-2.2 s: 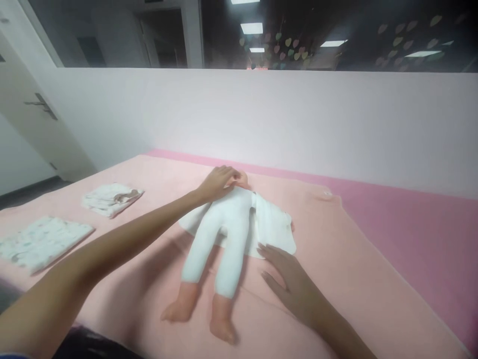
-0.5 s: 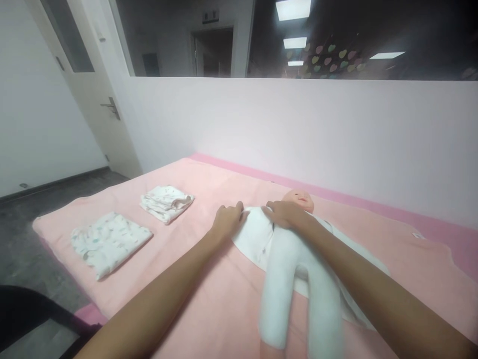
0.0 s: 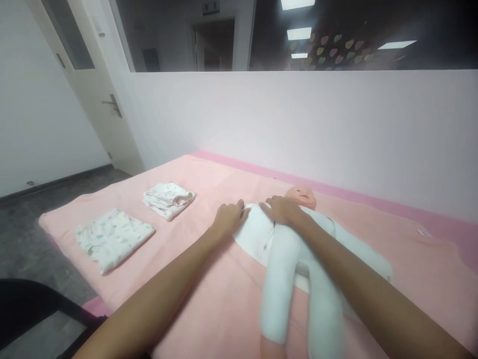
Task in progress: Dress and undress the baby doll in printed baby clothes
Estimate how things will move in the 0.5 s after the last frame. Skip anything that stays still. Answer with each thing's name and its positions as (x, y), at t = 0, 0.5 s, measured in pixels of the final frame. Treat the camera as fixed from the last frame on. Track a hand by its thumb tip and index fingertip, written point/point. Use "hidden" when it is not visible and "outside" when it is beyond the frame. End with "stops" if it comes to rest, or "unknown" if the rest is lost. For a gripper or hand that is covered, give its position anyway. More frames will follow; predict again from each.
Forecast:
right hand: (262, 204)/(267, 207) (275, 200)/(266, 198)

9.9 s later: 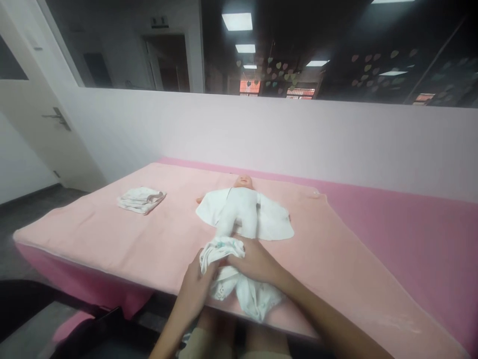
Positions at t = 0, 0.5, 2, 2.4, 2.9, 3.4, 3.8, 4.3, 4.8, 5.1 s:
printed baby pants: (235, 274) (232, 284) (245, 260) (245, 260) (242, 258) (245, 259) (251, 255) (253, 257) (246, 255) (246, 257)
left hand: (218, 256)/(221, 249) (210, 265)/(216, 270) (247, 238)/(251, 236) (244, 242)/(246, 237) (248, 228)/(249, 230) (248, 233)/(246, 230) (250, 226)/(250, 228) (241, 255)/(248, 248) (247, 239)/(249, 240) (247, 242)/(250, 241)

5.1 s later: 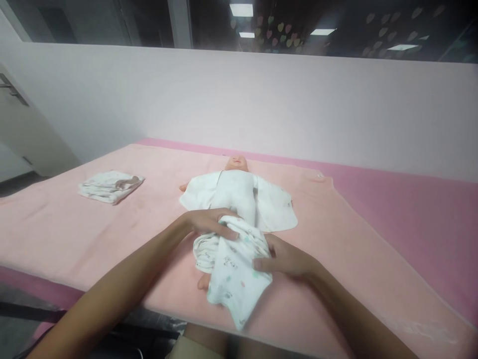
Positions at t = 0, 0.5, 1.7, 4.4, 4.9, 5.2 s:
printed baby pants: (235, 262) (240, 255) (234, 251) hidden (241, 251) (240, 247)
left hand: (237, 241)/(242, 238) (223, 268)/(238, 252) (217, 267)/(230, 256) unknown
right hand: (253, 270)/(234, 249) (256, 270)/(238, 260) (256, 274)/(240, 267) unknown

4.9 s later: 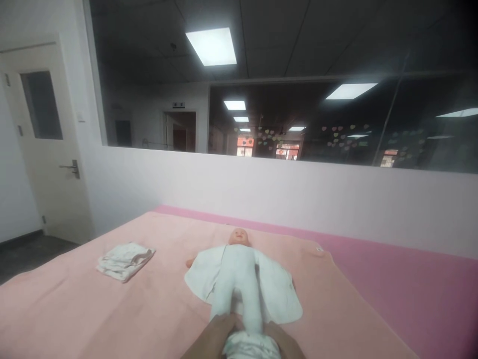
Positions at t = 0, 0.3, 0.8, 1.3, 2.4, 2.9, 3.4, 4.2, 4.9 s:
baby doll: (238, 274) (238, 274) (238, 274) (238, 274) (238, 274) (238, 274) (238, 274) (242, 261) (242, 259)
printed baby pants: (251, 347) (250, 342) (248, 338) (243, 337) (245, 303) (247, 298) (245, 299) (245, 298) (245, 294)
left hand: outside/(244, 345) (239, 347)/(240, 329) (239, 343)/(235, 312) (223, 302)/(219, 309) (233, 255)/(230, 264) (235, 250)/(230, 260) (235, 250)/(232, 258) (231, 248)/(234, 258) (234, 244)/(230, 251)

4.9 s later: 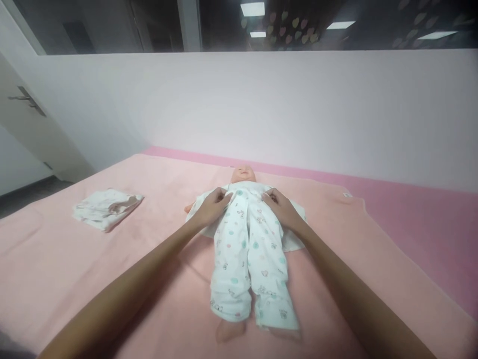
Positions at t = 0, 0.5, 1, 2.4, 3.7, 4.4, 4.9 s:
baby doll: (246, 210) (246, 206) (246, 209) (249, 233) (245, 230) (248, 251) (250, 256)
printed baby pants: (249, 254) (250, 244) (251, 247) (250, 255) (251, 265) (259, 267) (258, 282)
left hand: (234, 193)/(229, 201) (232, 183)/(227, 190) (218, 212)/(222, 203) (255, 350)/(259, 339) (240, 306)/(217, 301) (225, 288)/(232, 281) (230, 328)/(233, 316)
right hand: (262, 195)/(266, 202) (260, 183)/(263, 189) (266, 221)/(265, 219) (308, 348)/(300, 312) (269, 317)/(268, 290) (313, 290)/(302, 280) (310, 312)/(309, 317)

